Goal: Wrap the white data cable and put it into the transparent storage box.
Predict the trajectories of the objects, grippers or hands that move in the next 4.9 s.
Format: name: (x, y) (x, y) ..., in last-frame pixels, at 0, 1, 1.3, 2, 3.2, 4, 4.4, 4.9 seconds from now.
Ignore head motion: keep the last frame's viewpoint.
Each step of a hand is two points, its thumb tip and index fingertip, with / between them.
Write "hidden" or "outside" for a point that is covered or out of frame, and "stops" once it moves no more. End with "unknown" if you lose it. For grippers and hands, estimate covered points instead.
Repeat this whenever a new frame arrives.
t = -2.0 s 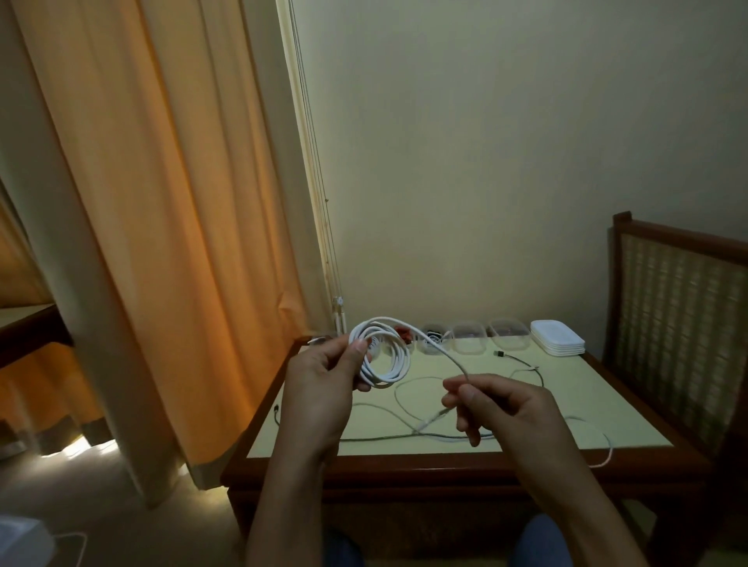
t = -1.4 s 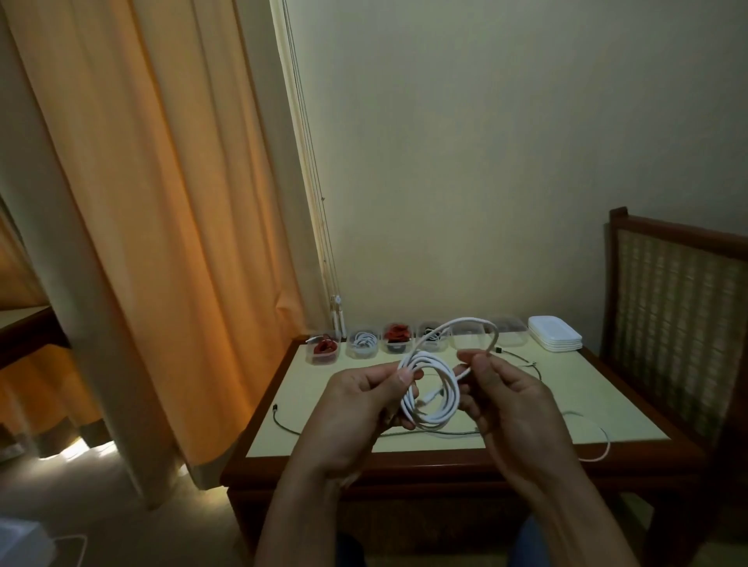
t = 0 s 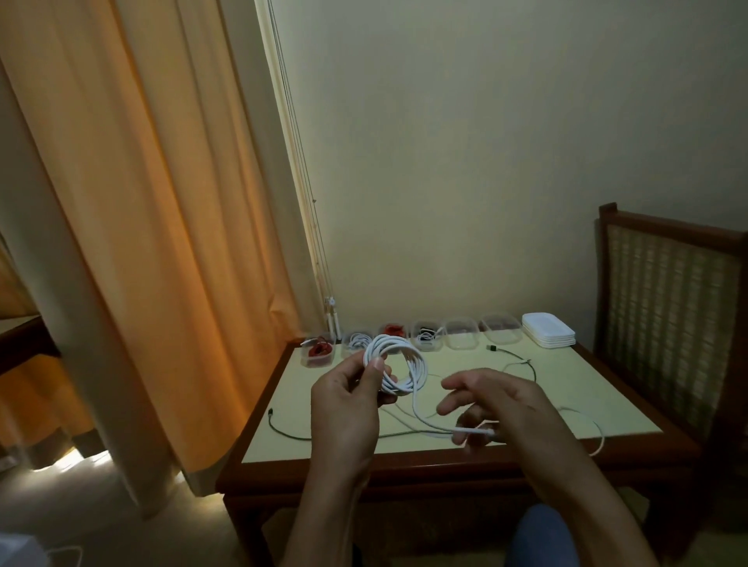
white data cable: (397, 367) (431, 387) (426, 399) (393, 372) (427, 374) (392, 358) (408, 361) (404, 352)
left hand: (375, 356)/(392, 352) (417, 379)/(424, 358) (418, 378)/(427, 369) (374, 363)/(378, 351) (410, 369)/(412, 359) (380, 346)/(388, 338) (398, 353)/(407, 343) (393, 340)/(401, 340)
right hand: (463, 373)/(443, 383) (447, 386)/(433, 376) (436, 393)/(414, 379) (446, 393)/(436, 390) (424, 379)/(401, 377) (442, 356)/(430, 362) (411, 366)/(395, 370) (443, 356)/(434, 362)

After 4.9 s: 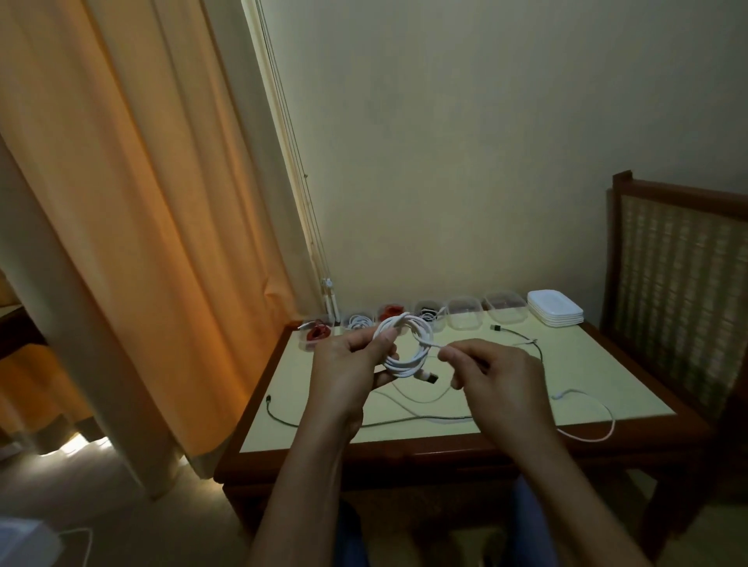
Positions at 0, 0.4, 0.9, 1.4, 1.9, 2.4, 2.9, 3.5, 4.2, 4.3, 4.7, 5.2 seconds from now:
white data cable: (404, 345) (435, 319) (459, 290) (460, 297) (462, 306) stops
white data cable: (423, 402) (423, 402) (423, 402) (423, 402) (423, 402) (423, 402) (423, 402) (412, 276) (362, 136) (358, 129) (346, 127) (292, 80)
left hand: (391, 331)/(400, 331) (424, 312)/(432, 319) (450, 290)/(450, 289) (457, 295)/(447, 301) (455, 300)/(450, 299) (453, 304)/(450, 303) (438, 314)/(440, 319) (393, 311)/(390, 319) (384, 215)/(386, 219) (382, 213)/(384, 217) (343, 241)/(353, 252) (368, 229)/(380, 241)
right hand: (448, 349)/(438, 356) (466, 322)/(465, 312) (468, 288)/(470, 282) (466, 297)/(468, 293) (465, 303)/(471, 302) (471, 303)/(472, 306) (464, 318)/(462, 320) (453, 302)/(453, 306) (403, 224)/(400, 228) (405, 219)/(400, 228) (454, 213)/(446, 223) (404, 223)/(397, 234)

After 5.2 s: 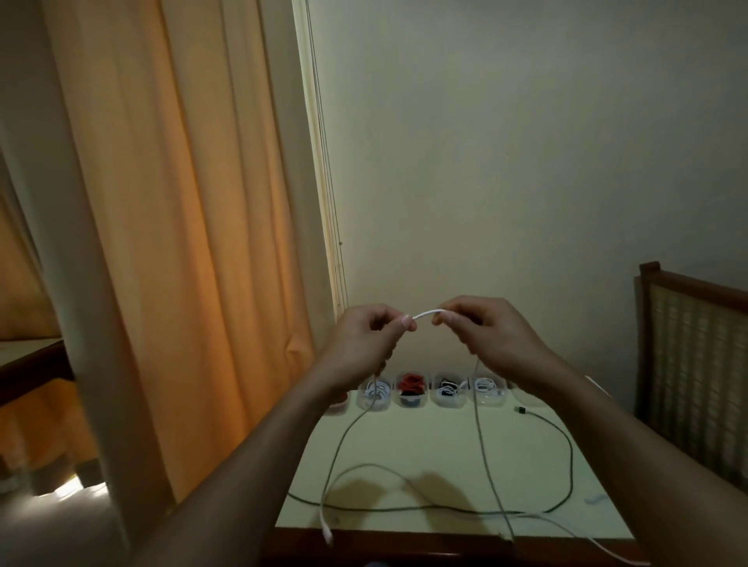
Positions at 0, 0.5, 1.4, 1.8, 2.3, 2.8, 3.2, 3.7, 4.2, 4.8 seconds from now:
white data cable: (427, 312) (475, 289) (492, 293) (484, 333) (425, 394) (493, 371) (480, 373) (414, 385) (435, 431) (460, 437)
left hand: (407, 317)/(416, 328) (411, 343)/(421, 352) (414, 364)/(427, 387) (378, 352)/(404, 366) (342, 296)/(355, 265) (418, 372)/(443, 362) (454, 426)/(498, 426) (391, 378)/(414, 338) (411, 405)/(433, 372) (428, 443)/(473, 433)
right hand: (441, 313)/(433, 323) (506, 324)/(502, 304) (524, 271)/(510, 282) (523, 314)/(509, 323) (468, 438)/(458, 440) (529, 363)/(519, 353) (508, 326)/(498, 319) (470, 417)/(454, 410) (520, 459)/(506, 451) (497, 381)/(478, 370)

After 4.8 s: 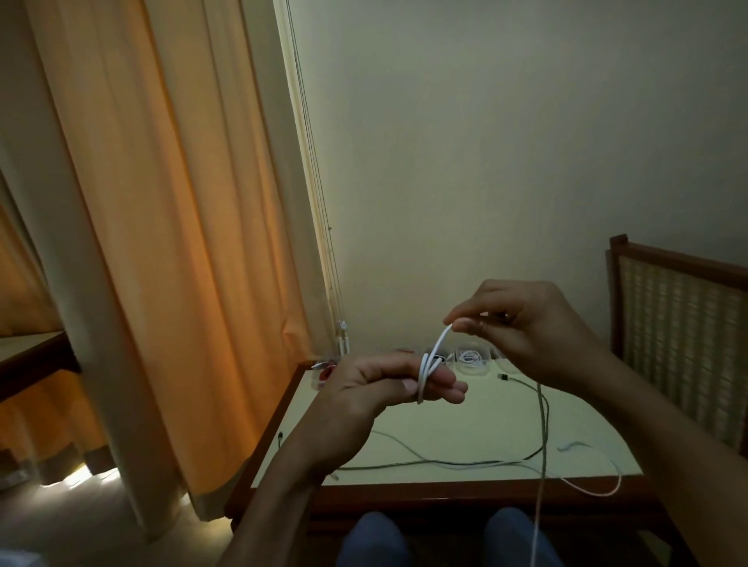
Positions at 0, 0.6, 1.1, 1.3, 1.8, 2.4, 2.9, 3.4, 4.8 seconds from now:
white data cable: (429, 365) (366, 325) (417, 357) (437, 382) (415, 373) (384, 320) (417, 364) (447, 381) (436, 390)
left hand: (406, 377)/(442, 366) (357, 342)/(367, 293) (394, 376)/(427, 331) (410, 401)/(458, 368) (395, 400)/(449, 357) (379, 355)/(386, 295) (393, 396)/(434, 348) (416, 415)/(467, 373) (438, 388)/(449, 414)
right hand: (459, 323)/(446, 318) (428, 406)/(421, 408) (459, 357)/(445, 356) (447, 327)/(436, 320) (458, 345)/(445, 339) (457, 391)/(446, 394) (488, 366)/(486, 358) (481, 305)/(478, 295) (457, 386)/(432, 370)

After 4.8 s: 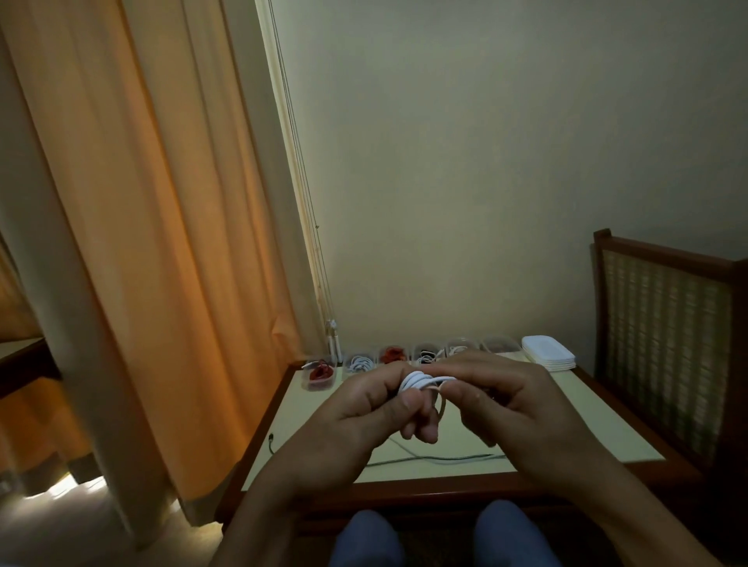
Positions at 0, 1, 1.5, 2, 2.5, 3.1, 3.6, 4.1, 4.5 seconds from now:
white data cable: (423, 387) (432, 391) (429, 405) (437, 414) (417, 424) (423, 425) stops
left hand: (425, 385)/(436, 411) (429, 384)/(452, 387) (433, 401)/(447, 401) (440, 400)/(438, 404) (409, 408)/(415, 393) (409, 408)/(424, 416) (415, 417)/(429, 423) (409, 411)/(425, 415) (412, 412)/(428, 415)
right hand: (444, 383)/(419, 367) (449, 383)/(429, 374) (440, 398)/(426, 396) (451, 406)/(439, 402) (447, 424)/(426, 405) (474, 402)/(468, 387) (471, 376)/(454, 373) (460, 379)/(440, 378) (452, 388)/(433, 385)

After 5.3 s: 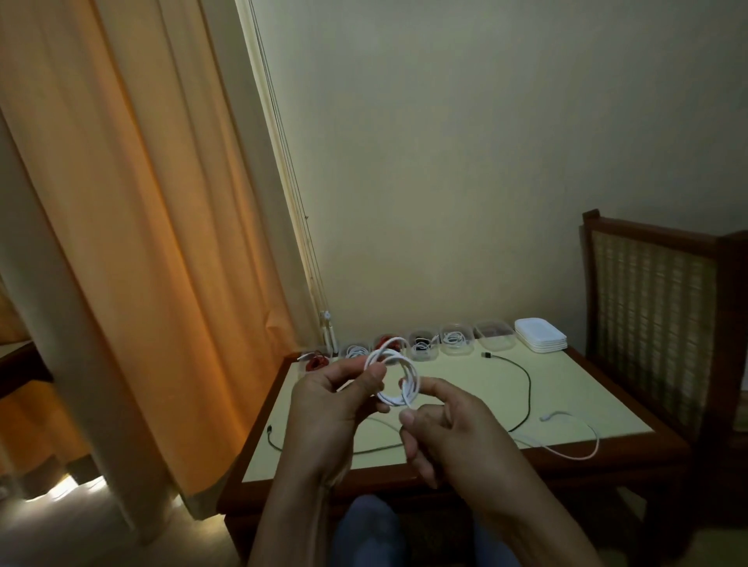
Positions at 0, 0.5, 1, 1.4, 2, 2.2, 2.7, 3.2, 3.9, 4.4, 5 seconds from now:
white data cable: (394, 375) (388, 376) (417, 390) (414, 410) (418, 408) (427, 397) (420, 381) (430, 391) (416, 386) (423, 371) (455, 333)
left hand: (386, 370)/(390, 361) (373, 368)/(382, 363) (410, 380)/(419, 365) (404, 384)/(413, 381) (403, 388)/(413, 390) (410, 382)/(422, 376) (400, 368)/(408, 356) (409, 372)/(412, 353) (393, 370)/(406, 364) (406, 364)/(420, 358) (446, 333)/(447, 331)
right hand: (403, 408)/(394, 389) (459, 376)/(443, 376) (436, 390)/(428, 378) (435, 406)/(424, 388) (464, 374)/(462, 359) (469, 368)/(464, 356) (454, 375)/(414, 383) (415, 398)/(409, 409) (456, 395)/(450, 389) (449, 377)/(441, 370) (469, 333)/(466, 331)

